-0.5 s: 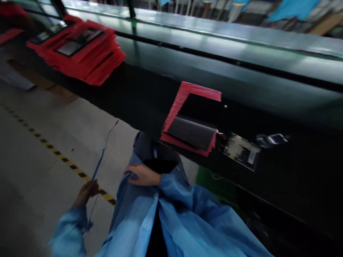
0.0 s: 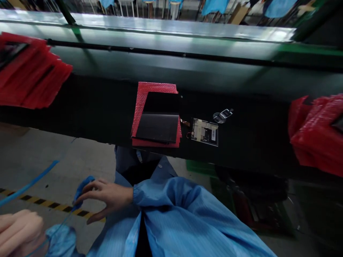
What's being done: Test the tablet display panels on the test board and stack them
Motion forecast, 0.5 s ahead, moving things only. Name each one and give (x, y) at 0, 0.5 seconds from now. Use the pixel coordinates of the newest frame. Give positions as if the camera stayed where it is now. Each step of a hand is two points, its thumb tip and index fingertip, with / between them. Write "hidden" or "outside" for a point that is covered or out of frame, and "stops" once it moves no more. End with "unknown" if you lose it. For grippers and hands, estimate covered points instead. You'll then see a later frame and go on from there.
blue anti-static wrist strap with cord: (82, 191) (106, 188)
right hand: (88, 221)/(79, 206) (108, 190)/(97, 193)

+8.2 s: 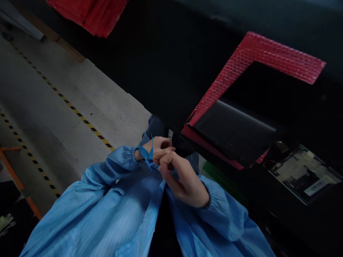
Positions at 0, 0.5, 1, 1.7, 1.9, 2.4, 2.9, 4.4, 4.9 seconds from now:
blue anti-static wrist strap with cord: (147, 157) (149, 159) (150, 159) (148, 145) (147, 148) (142, 144) (154, 143) (161, 171) (160, 172)
left hand: (168, 138)/(167, 150) (159, 155)/(165, 150) (156, 159)/(156, 155) (151, 136)/(152, 142) (150, 143)/(150, 146) (110, 126)/(141, 142) (148, 114)/(152, 134) (189, 176)/(171, 169) unknown
right hand: (164, 165)/(165, 173) (166, 151)/(166, 157) (162, 155)/(158, 157) (149, 146)/(160, 145) (145, 151)/(151, 143) (144, 156)/(150, 152) (142, 156)/(152, 151) (166, 171)/(170, 167) (160, 165)/(159, 162)

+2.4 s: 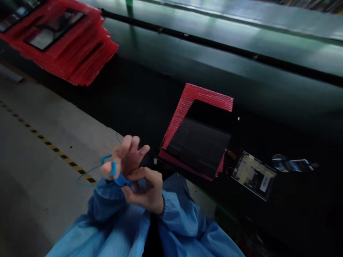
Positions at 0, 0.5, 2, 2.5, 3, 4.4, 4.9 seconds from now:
blue anti-static wrist strap with cord: (119, 177) (130, 174) (139, 200) (138, 201) (140, 181) (142, 174) (141, 173)
left hand: (88, 167)/(118, 176) (118, 154)/(128, 165) (170, 200)/(154, 196) unknown
right hand: (122, 188)/(128, 183) (120, 188)/(130, 181) (143, 199)/(147, 194) (137, 194)/(136, 191) (149, 181)/(148, 179) (138, 181)/(144, 182) (138, 182)/(142, 183)

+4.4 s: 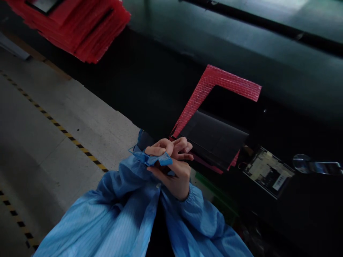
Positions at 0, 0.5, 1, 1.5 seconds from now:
blue anti-static wrist strap with cord: (153, 159) (152, 158) (148, 176) (140, 169)
left hand: (165, 151)/(159, 158) (166, 150)/(159, 156) (151, 165)/(157, 160) (150, 132)/(153, 148)
right hand: (149, 165)/(154, 167) (148, 166)/(152, 168) (144, 176)/(145, 169) (148, 175)/(151, 175)

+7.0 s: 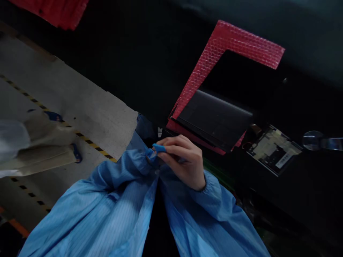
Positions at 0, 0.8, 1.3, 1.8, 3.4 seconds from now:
blue anti-static wrist strap with cord: (153, 153) (162, 148) (162, 158) (139, 154) hidden
right hand: (158, 153)/(158, 156) (152, 157)/(156, 149) (156, 150)/(153, 151) (147, 153)/(151, 153) (150, 164)/(148, 157)

